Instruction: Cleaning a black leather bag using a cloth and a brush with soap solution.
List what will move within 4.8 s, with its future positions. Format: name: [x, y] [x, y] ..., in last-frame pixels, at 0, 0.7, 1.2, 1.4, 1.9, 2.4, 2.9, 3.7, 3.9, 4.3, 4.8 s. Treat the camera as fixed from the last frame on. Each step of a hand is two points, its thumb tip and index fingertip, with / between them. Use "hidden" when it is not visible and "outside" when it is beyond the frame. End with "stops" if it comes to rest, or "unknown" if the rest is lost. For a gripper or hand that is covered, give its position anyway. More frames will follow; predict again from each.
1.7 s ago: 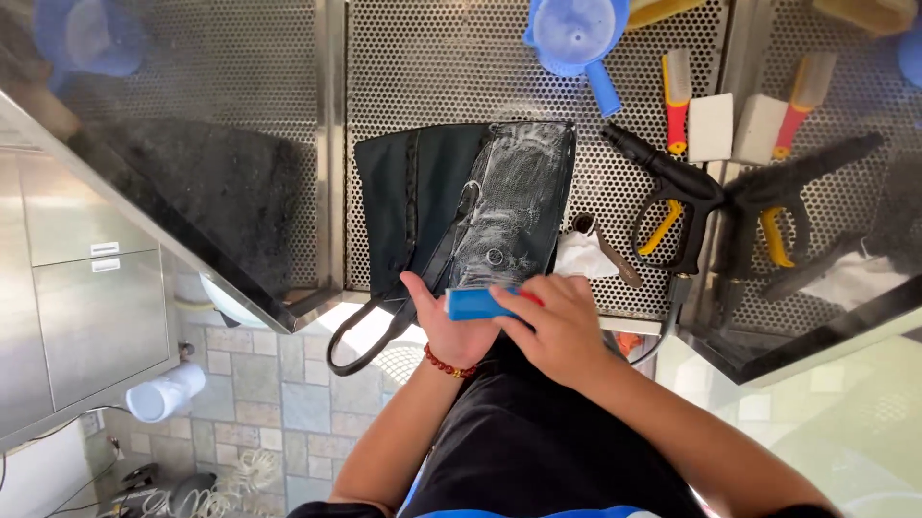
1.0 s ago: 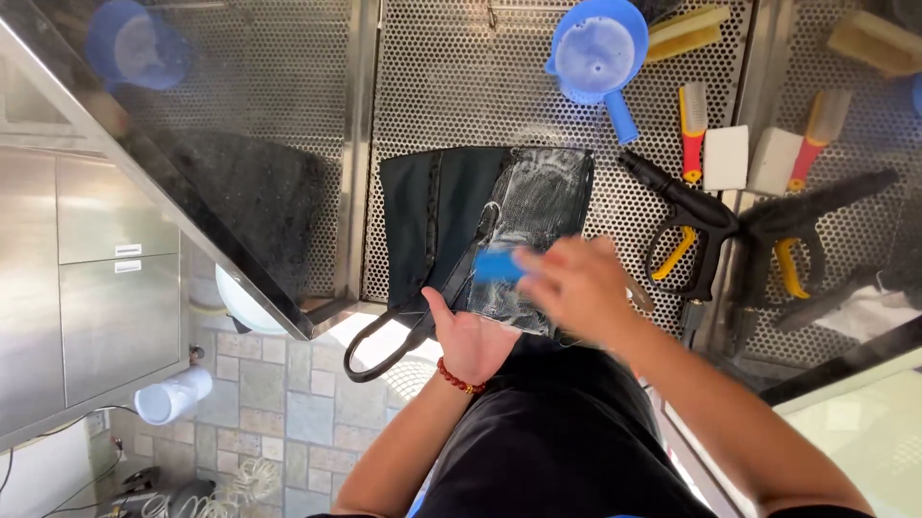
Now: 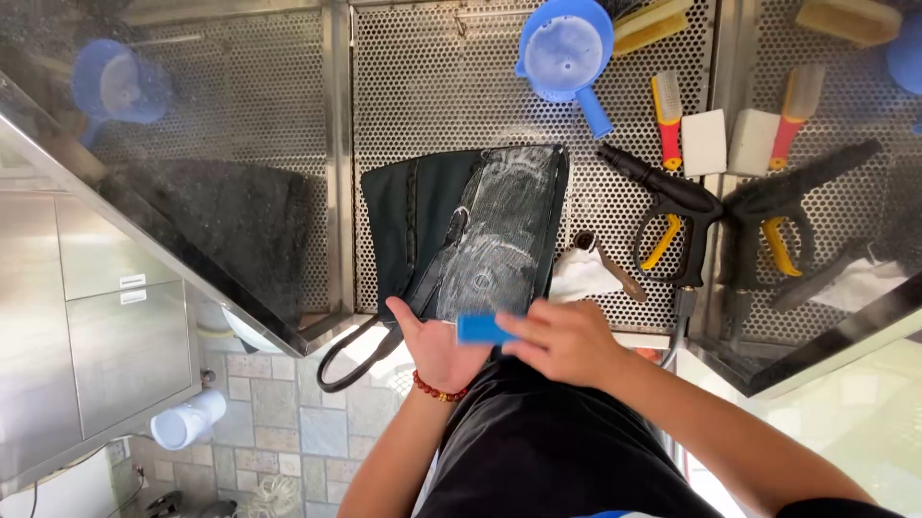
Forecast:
black leather bag: [464, 237] [461, 253] [460, 254] [456, 257] [455, 270] [453, 275] [444, 271] [439, 262] [442, 270] [443, 268] [450, 264]
blue and red scrub brush: [500, 328] [524, 254] [543, 227] [562, 194] [570, 200] [555, 216] [562, 219] [530, 220] [540, 218] [514, 273] [496, 323]
left hand: [389, 300]/[488, 277] [380, 306]/[470, 266] [387, 312]/[480, 278] [397, 342]/[447, 351] [421, 334]/[513, 339] [421, 342]/[504, 320] [415, 343]/[492, 315] [409, 344]/[485, 310] [409, 350]/[484, 315] [410, 348]/[488, 314] [424, 340]/[488, 308]
right hand: [514, 324]/[509, 291] [525, 280]/[521, 251] [538, 265]/[544, 233] [548, 224]/[557, 189] [551, 225]/[558, 203] [549, 224]/[550, 202] [549, 228]/[550, 203] [532, 241]/[525, 223] [537, 198]/[542, 200] [512, 265]/[511, 251] [506, 298]/[502, 278]

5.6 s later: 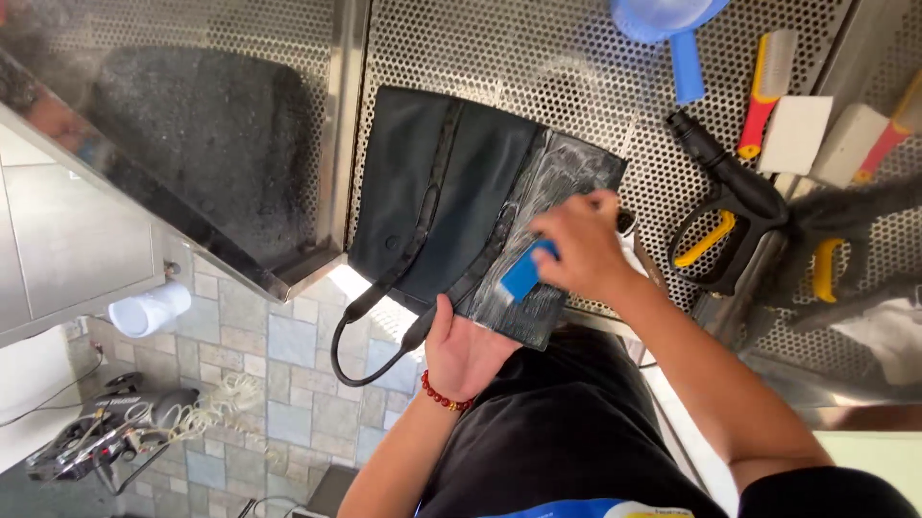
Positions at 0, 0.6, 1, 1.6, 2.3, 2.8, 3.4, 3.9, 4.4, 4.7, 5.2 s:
black leather bag: [478, 211] [478, 200] [488, 204] [488, 202] [472, 213] [469, 221] stops
blue and red scrub brush: [542, 258] [526, 315] [554, 305] [575, 257] [589, 213] [628, 197] [599, 217] [629, 218] [572, 174] [570, 181] [584, 196]
left hand: [442, 288]/[509, 263] [422, 277]/[502, 260] [411, 271]/[499, 248] [403, 272]/[489, 246] [410, 285]/[491, 262] [417, 288]/[501, 273] [430, 304]/[479, 345] [425, 300]/[495, 279] [436, 299]/[502, 285] stops
right hand: [529, 272]/[524, 246] [539, 290]/[534, 266] [548, 298]/[551, 270] [577, 276]/[576, 245] [602, 200]/[606, 178] [621, 201]/[632, 175] [616, 196]/[622, 168] [633, 211]/[658, 203] [578, 176]/[599, 180] [568, 196]/[576, 172] [563, 224]/[565, 193]

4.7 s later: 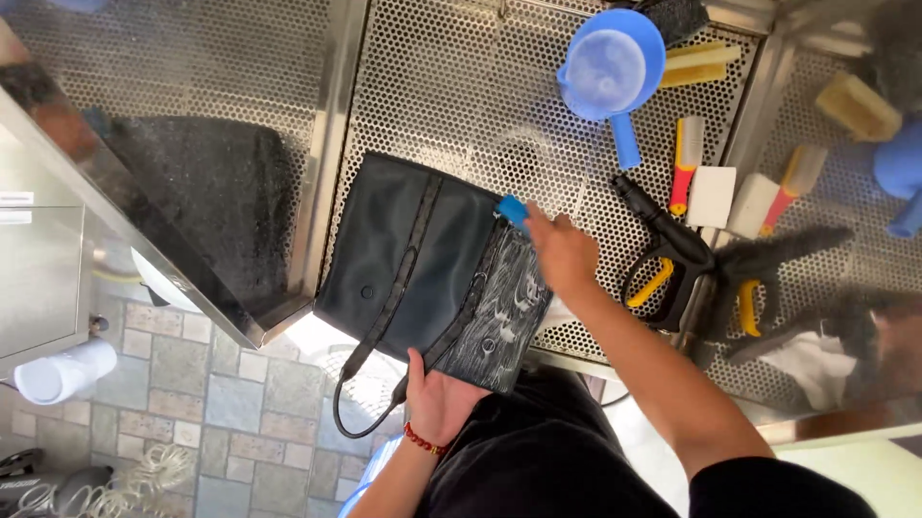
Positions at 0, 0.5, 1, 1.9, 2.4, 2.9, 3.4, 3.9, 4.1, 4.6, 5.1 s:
black leather bag: [435, 269] [435, 268] [436, 262] [452, 253] [451, 253] [450, 260] [457, 252] [467, 256] [461, 252] [446, 243] [425, 252]
blue and red scrub brush: [529, 222] [542, 234] [516, 298] [498, 355] [531, 347] [581, 195] [605, 215] [619, 194] [592, 197] stops
white cloth: [559, 309] [559, 309] [559, 309] [559, 309] [559, 309] [559, 309] [559, 309] [559, 309] [559, 309] [591, 240] [519, 215]
left hand: [410, 342]/[474, 324] [409, 338]/[481, 325] [398, 340]/[472, 316] [406, 328]/[491, 326] [387, 324]/[478, 302] [398, 329]/[485, 314] [407, 322]/[479, 336] [409, 309]/[488, 303] [417, 308]/[492, 307] [460, 313]/[490, 311] [451, 319]/[485, 302]
right hand: [529, 235]/[533, 213] [527, 261]/[526, 232] [512, 299]/[509, 269] [496, 364]/[491, 334] [522, 361]/[522, 333] [568, 205]/[577, 180] [607, 227]/[616, 208] [625, 219]/[629, 202] [590, 255]/[596, 231] [601, 247]/[612, 222] [492, 260]/[486, 237]

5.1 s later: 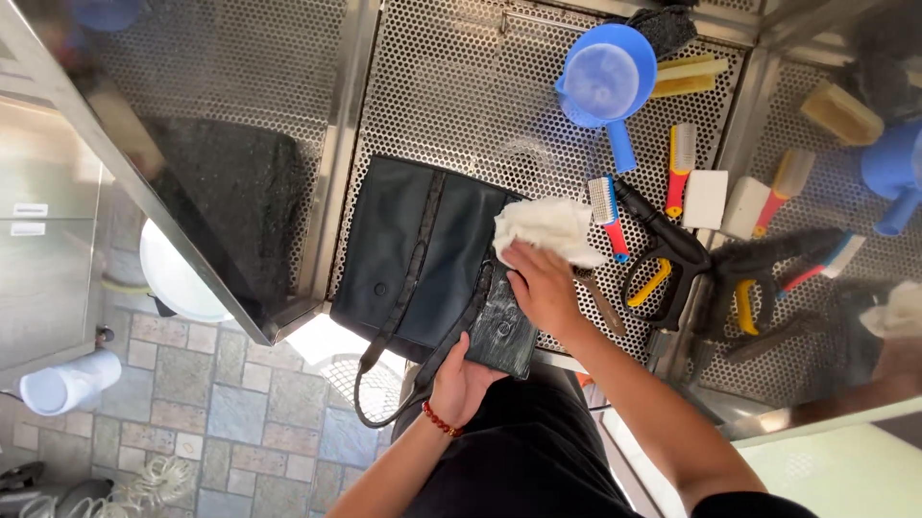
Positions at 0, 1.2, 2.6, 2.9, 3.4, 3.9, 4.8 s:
white cloth: [547, 233] [495, 256] [504, 250] [542, 234] [532, 277] [525, 318] [513, 297]
left hand: [466, 330]/[500, 315] [437, 331]/[485, 314] [439, 337]/[484, 320] [441, 340]/[485, 322] [444, 333]/[491, 317] [440, 324]/[488, 303] [476, 348]/[492, 333]
right hand: [508, 273]/[504, 251] [502, 265]/[495, 241] [515, 261]/[502, 241] [549, 243]/[539, 227] [511, 276]/[498, 257] [496, 321]/[486, 298] [506, 293]/[490, 277]

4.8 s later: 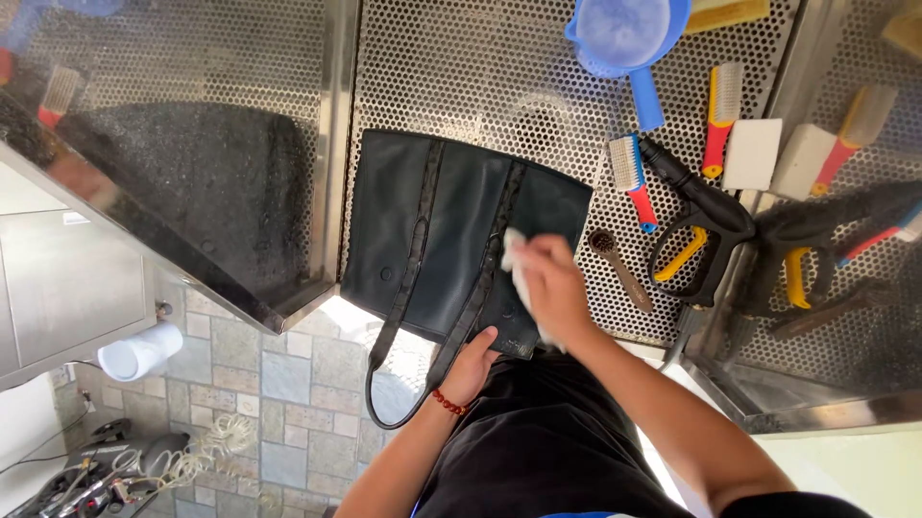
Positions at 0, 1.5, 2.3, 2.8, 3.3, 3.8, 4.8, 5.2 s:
black leather bag: [461, 239] [461, 239] [443, 245] [443, 251] [443, 249] [444, 247] [457, 242] [459, 235]
white cloth: [526, 276] [551, 321] [539, 335] [545, 276] [539, 279] [578, 213] [488, 287] [529, 262]
left hand: [493, 328]/[508, 313] [503, 336]/[515, 327] [498, 340]/[499, 329] [501, 347]/[500, 331] [500, 347]/[499, 330] [493, 341]/[493, 323] [499, 338]/[495, 307] [483, 324]/[472, 299]
right hand: [521, 272]/[504, 256] [540, 268]/[538, 266] [507, 299]/[502, 289] [491, 287]/[490, 280] [489, 294]/[480, 285] [566, 154]/[573, 162] [491, 304]/[486, 299] [528, 273]/[526, 255]

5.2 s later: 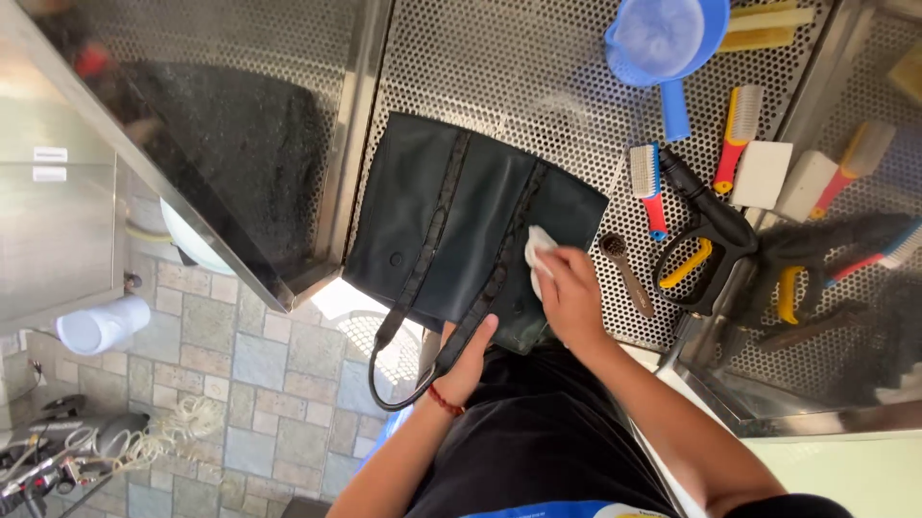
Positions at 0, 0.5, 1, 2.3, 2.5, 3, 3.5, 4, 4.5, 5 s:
black leather bag: [470, 229] [493, 218] [498, 224] [506, 243] [504, 239] [499, 252] [480, 234] [470, 234] [457, 237] [447, 238]
white cloth: [542, 259] [533, 282] [560, 292] [578, 319] [549, 342] [570, 281] [522, 304] [544, 251] [540, 273] [542, 247]
left hand: [491, 320]/[480, 295] [487, 300]/[479, 278] [498, 307]/[492, 271] [484, 309]/[528, 293] [476, 301]/[519, 287] [477, 304]/[532, 293] [476, 297]/[519, 278] [473, 306]/[517, 284] [465, 308]/[507, 288] [464, 300]/[484, 283]
right hand: [540, 270]/[539, 252] [490, 321]/[487, 295] [502, 322]/[499, 277] [546, 317]/[542, 284] [532, 369]/[516, 341] [584, 250]/[610, 222] [529, 305]/[519, 280] [551, 239]/[548, 210] [542, 281]/[535, 256] [549, 225]/[550, 202]

